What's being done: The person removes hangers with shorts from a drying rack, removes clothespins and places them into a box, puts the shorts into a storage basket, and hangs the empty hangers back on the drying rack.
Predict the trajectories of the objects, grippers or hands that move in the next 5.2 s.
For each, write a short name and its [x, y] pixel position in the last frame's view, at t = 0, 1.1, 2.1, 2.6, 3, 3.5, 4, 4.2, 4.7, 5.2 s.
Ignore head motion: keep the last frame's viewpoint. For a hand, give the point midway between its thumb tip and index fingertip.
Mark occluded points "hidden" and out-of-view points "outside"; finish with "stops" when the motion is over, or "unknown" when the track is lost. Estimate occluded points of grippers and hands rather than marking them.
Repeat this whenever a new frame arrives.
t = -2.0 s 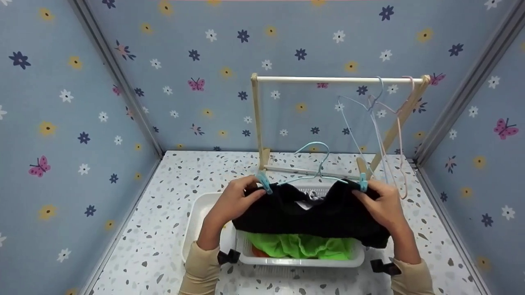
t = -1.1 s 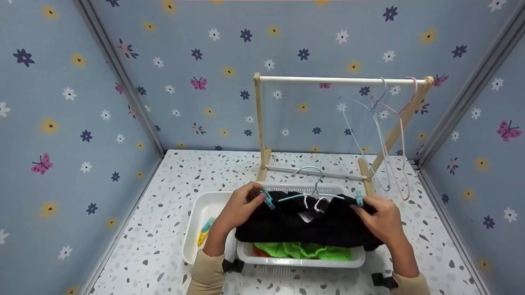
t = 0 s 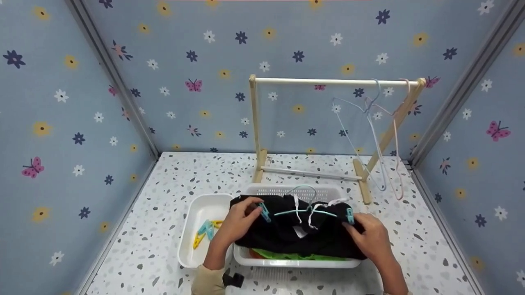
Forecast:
blue clothespin: [264, 212] [263, 223] [252, 218] [226, 218] [209, 217] [201, 215] [205, 215] [207, 219] [215, 224] [215, 224]
left hand: [257, 201] [252, 220] [240, 215] unknown
right hand: [340, 217] [341, 207] [345, 207] [348, 208] [348, 211] stops

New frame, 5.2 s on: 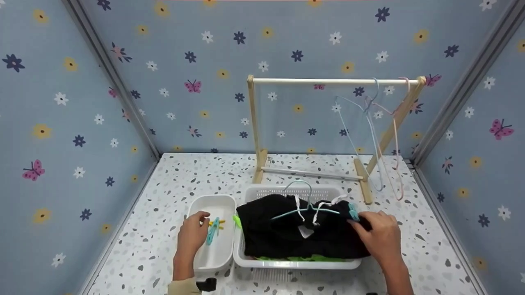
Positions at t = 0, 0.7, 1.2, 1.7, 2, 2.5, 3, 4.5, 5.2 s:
black shorts: [303, 231] [307, 233] [319, 232] [330, 225] [343, 211] [356, 196] [347, 198] [308, 219] [308, 219]
mint green wire hanger: [308, 208] [305, 214] [312, 210] [311, 189] [319, 172] [328, 148] [312, 165] [272, 208] [274, 208]
blue clothespin: [354, 212] [353, 218] [365, 213] [362, 187] [373, 167] [378, 140] [349, 148] [286, 199] [287, 199]
left hand: [204, 212] [211, 209] [225, 209] [228, 212] [232, 212] [234, 217] [242, 218] [273, 193] [280, 199]
right hand: [348, 215] [364, 222] [386, 214] [397, 198] [413, 177] [421, 149] [390, 143] [314, 179] [314, 179]

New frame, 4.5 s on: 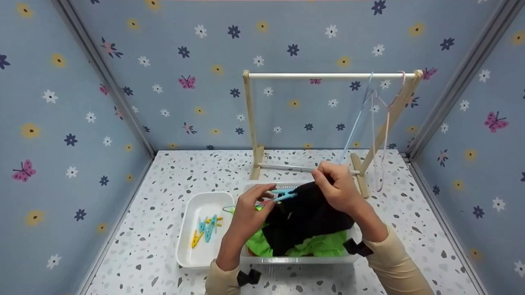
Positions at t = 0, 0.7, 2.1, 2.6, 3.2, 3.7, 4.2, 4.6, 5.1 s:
blue clothespin: [284, 195] [285, 195] [272, 198] [245, 208] [222, 202] [210, 206] [210, 214] [211, 218] [212, 221]
left hand: [271, 189] [278, 195] [261, 194] [237, 200] [223, 198] [210, 201] [207, 207] [207, 212] [204, 213]
right hand: [312, 175] [312, 174] [319, 177] [322, 180] [325, 180] [327, 181] [330, 181] stops

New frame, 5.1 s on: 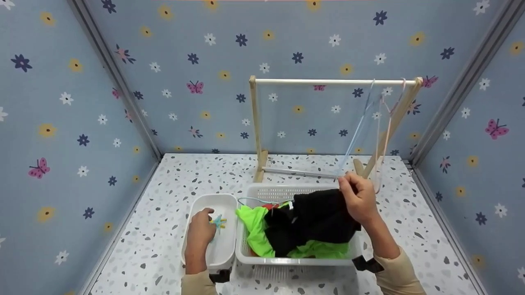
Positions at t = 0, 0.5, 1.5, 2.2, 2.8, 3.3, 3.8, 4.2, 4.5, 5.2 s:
black shorts: [312, 220] [313, 221] [317, 226] [314, 224] [308, 213] [300, 210] [295, 215] [290, 218] [288, 220] [286, 223]
mint green wire hanger: [276, 204] [278, 204] [292, 204] [302, 193] [304, 180] [296, 177] [281, 182] [269, 188] [267, 190] [269, 194]
blue clothespin: [217, 221] [225, 234] [225, 234] [225, 234] hidden hidden hidden hidden hidden hidden
left hand: [208, 213] [214, 212] [236, 213] [254, 207] [248, 189] [238, 184] [243, 187] [250, 191] [249, 193] [250, 197]
right hand: [336, 182] [337, 182] [346, 208] [347, 196] [352, 189] [342, 186] [325, 187] [312, 190] [306, 187] [290, 196]

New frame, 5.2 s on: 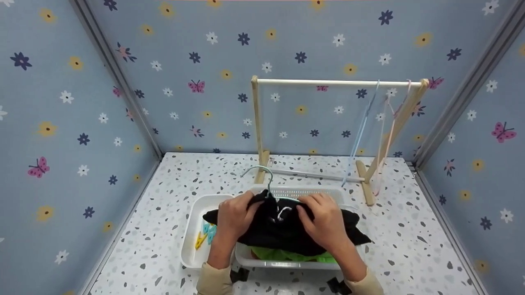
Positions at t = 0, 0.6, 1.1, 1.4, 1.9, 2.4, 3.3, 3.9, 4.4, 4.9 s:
black shorts: [287, 226] [287, 226] [287, 225] [289, 226] [290, 226] [291, 227] [285, 226] [287, 230] [294, 229] [298, 228]
mint green wire hanger: [270, 197] [263, 195] [259, 194] [259, 194] [260, 192] [260, 192] [257, 189] [269, 190] [287, 189] [303, 186]
left hand: [251, 199] [244, 196] [241, 195] [242, 195] [243, 194] [243, 194] [242, 191] [254, 191] [270, 187] [287, 183]
right hand: [292, 199] [313, 200] [331, 199] [337, 201] [341, 200] [339, 199] [341, 199] [332, 195] [355, 208] [371, 210]

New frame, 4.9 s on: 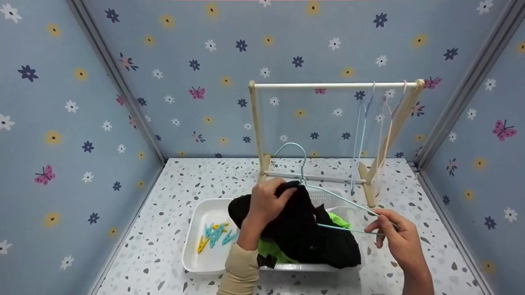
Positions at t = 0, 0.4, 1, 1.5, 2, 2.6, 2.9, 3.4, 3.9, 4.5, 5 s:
mint green wire hanger: [302, 188] [322, 188] [334, 191] [339, 191] [343, 192] [358, 190] [362, 186] [368, 177] [369, 167] [358, 163] [370, 159]
left hand: [286, 186] [303, 183] [303, 184] [292, 186] [284, 187] [278, 195] [274, 195] [278, 203] [281, 206] [275, 200] [255, 160]
right hand: [370, 211] [393, 214] [406, 219] [409, 221] [414, 223] [430, 225] [435, 226] [437, 225] [428, 220] [411, 220] [399, 223]

